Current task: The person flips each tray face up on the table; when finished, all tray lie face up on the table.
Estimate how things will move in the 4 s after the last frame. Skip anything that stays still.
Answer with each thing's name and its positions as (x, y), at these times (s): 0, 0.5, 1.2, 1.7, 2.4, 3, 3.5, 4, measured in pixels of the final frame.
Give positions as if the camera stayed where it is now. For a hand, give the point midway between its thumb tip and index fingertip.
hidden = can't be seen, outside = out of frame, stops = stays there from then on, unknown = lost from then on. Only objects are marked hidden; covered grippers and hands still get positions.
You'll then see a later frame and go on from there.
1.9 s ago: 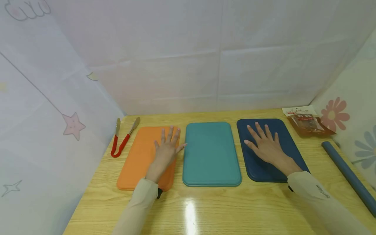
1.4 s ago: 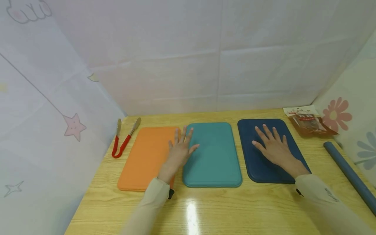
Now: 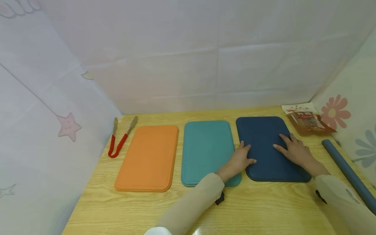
navy blue tray: (271, 148) (271, 148) (273, 147) (277, 143) (272, 136) (265, 133) (260, 128) (253, 137)
left hand: (248, 152) (248, 155) (248, 155) (248, 154) (257, 167) (263, 158) (263, 150) (242, 142)
right hand: (273, 140) (276, 138) (285, 135) (291, 123) (283, 109) (271, 104) (273, 103) (262, 144)

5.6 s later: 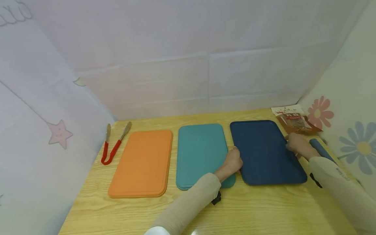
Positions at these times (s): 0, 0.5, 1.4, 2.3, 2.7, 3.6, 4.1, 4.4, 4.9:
teal tray: (203, 156) (203, 156) (204, 155) (208, 151) (207, 148) (201, 146) (198, 143) (192, 146) (192, 152)
left hand: (232, 152) (223, 143) (179, 155) (187, 163) (192, 180) (194, 178) (193, 169) (182, 167) (166, 161)

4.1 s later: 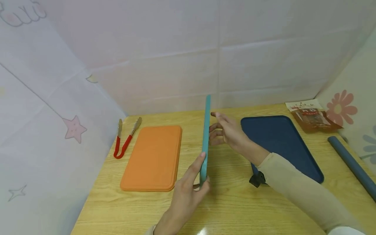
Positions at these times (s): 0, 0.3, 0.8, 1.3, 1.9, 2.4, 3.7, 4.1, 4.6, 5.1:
teal tray: (206, 141) (199, 144) (200, 149) (209, 151) (217, 151) stops
left hand: (200, 167) (190, 165) (173, 158) (174, 146) (184, 153) (184, 153) (135, 160) (134, 157) (137, 164) (142, 183)
right hand: (208, 116) (214, 141) (217, 151) (230, 145) (235, 137) (234, 141) (170, 147) (172, 144) (170, 140) (166, 132)

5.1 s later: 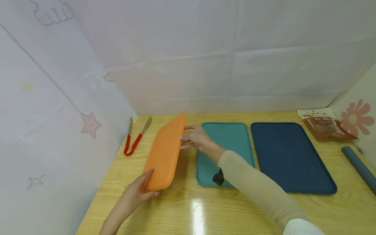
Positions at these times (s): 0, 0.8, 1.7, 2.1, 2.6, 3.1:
orange tray: (164, 153) (164, 150) (156, 153) (161, 155) (164, 154) hidden
left hand: (151, 180) (143, 169) (120, 163) (126, 150) (136, 149) unknown
right hand: (176, 132) (164, 119) (180, 152) (183, 150) (186, 144) unknown

